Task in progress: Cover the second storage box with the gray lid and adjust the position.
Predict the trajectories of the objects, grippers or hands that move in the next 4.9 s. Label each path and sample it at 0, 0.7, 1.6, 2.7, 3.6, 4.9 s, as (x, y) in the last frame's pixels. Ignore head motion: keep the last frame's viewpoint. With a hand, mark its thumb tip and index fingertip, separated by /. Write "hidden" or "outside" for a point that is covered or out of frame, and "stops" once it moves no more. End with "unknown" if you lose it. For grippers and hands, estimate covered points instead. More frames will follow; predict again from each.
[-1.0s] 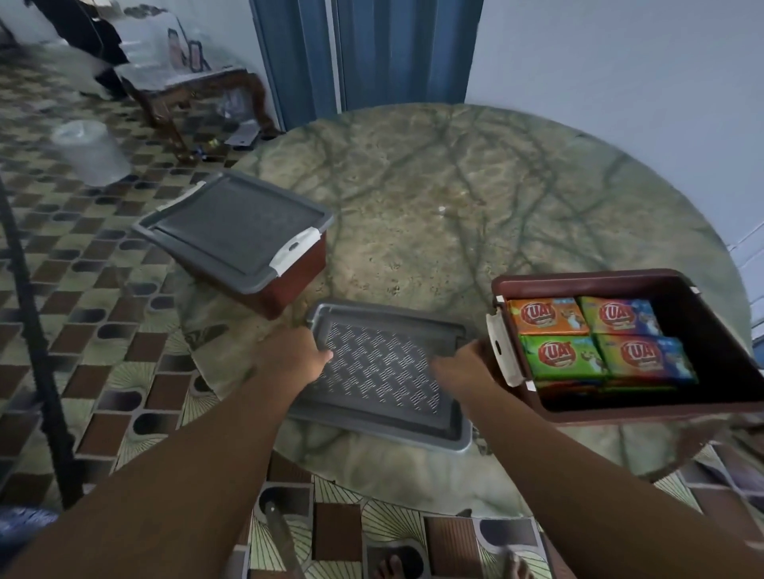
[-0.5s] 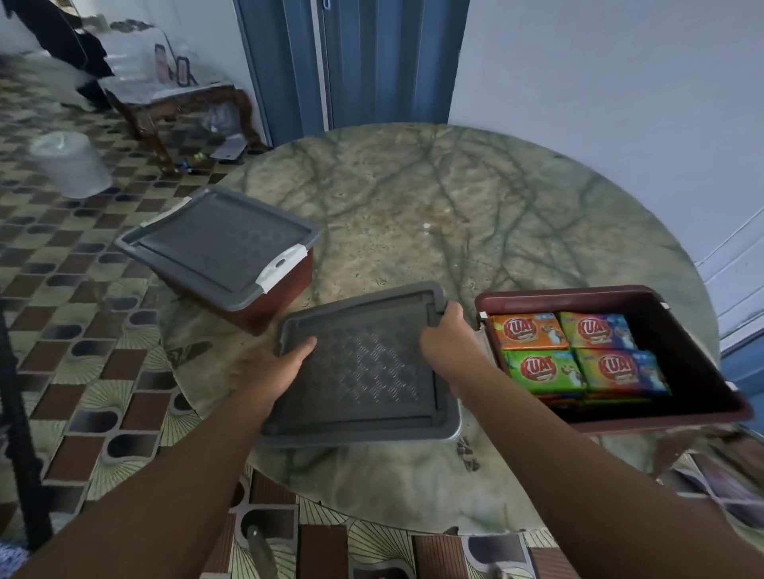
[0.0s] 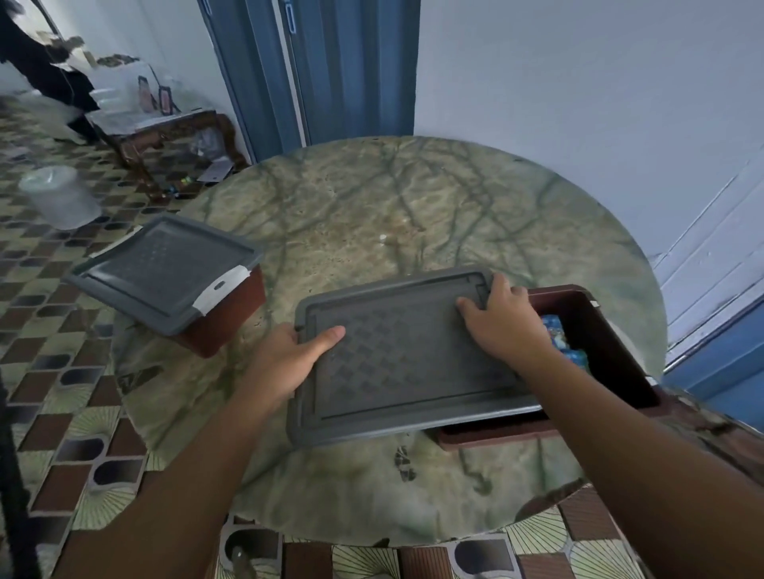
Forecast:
gray plastic lid: (408, 355) (521, 361) (500, 362) (388, 365) (386, 362) (421, 342)
brown storage box of soap packs: (555, 368) (555, 368) (514, 385) (390, 383) (388, 384) (419, 356)
left hand: (345, 327)/(334, 343) (464, 330)/(429, 349) (441, 332)/(434, 342) (305, 355)/(274, 339) (336, 330)/(306, 303) (362, 311)/(358, 345)
right hand: (461, 298)/(490, 286) (570, 308)/(596, 296) (546, 313)/(575, 295) (434, 318)/(475, 295) (457, 323)/(470, 339) (479, 319)/(479, 343)

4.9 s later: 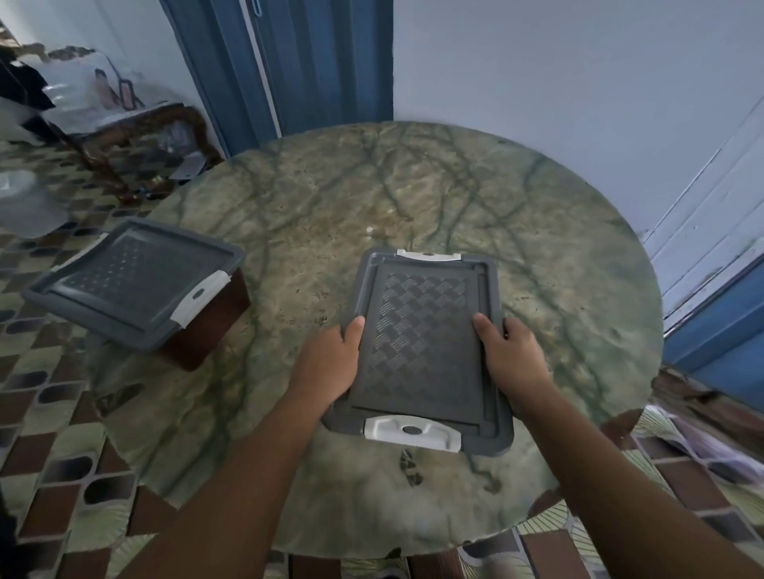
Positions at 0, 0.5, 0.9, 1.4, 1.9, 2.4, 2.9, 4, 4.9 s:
gray plastic lid: (421, 340) (423, 270) (424, 221) (421, 207) stops
brown storage box of soap packs: (420, 356) (423, 285) (425, 232) (423, 219) stops
brown storage box with gray lid: (143, 290) (143, 290) (143, 290) (143, 290) (143, 290) (143, 290) (153, 288) (290, 253) (303, 218)
left hand: (357, 313)/(355, 348) (366, 250)/(361, 280) (375, 206)/(368, 233) (373, 195)/(365, 224) (301, 212)/(296, 215) (120, 301)/(47, 342) (115, 307)/(98, 332) (244, 248)/(231, 263) (264, 210)/(252, 227)
right hand: (480, 313)/(482, 337) (469, 242)/(473, 264) (461, 195)/(469, 215) (458, 183)/(467, 202) (406, 187)/(414, 178) (228, 240)/(237, 231) (218, 246)/(232, 257) (333, 267)/(337, 286) (342, 222)/(345, 241)

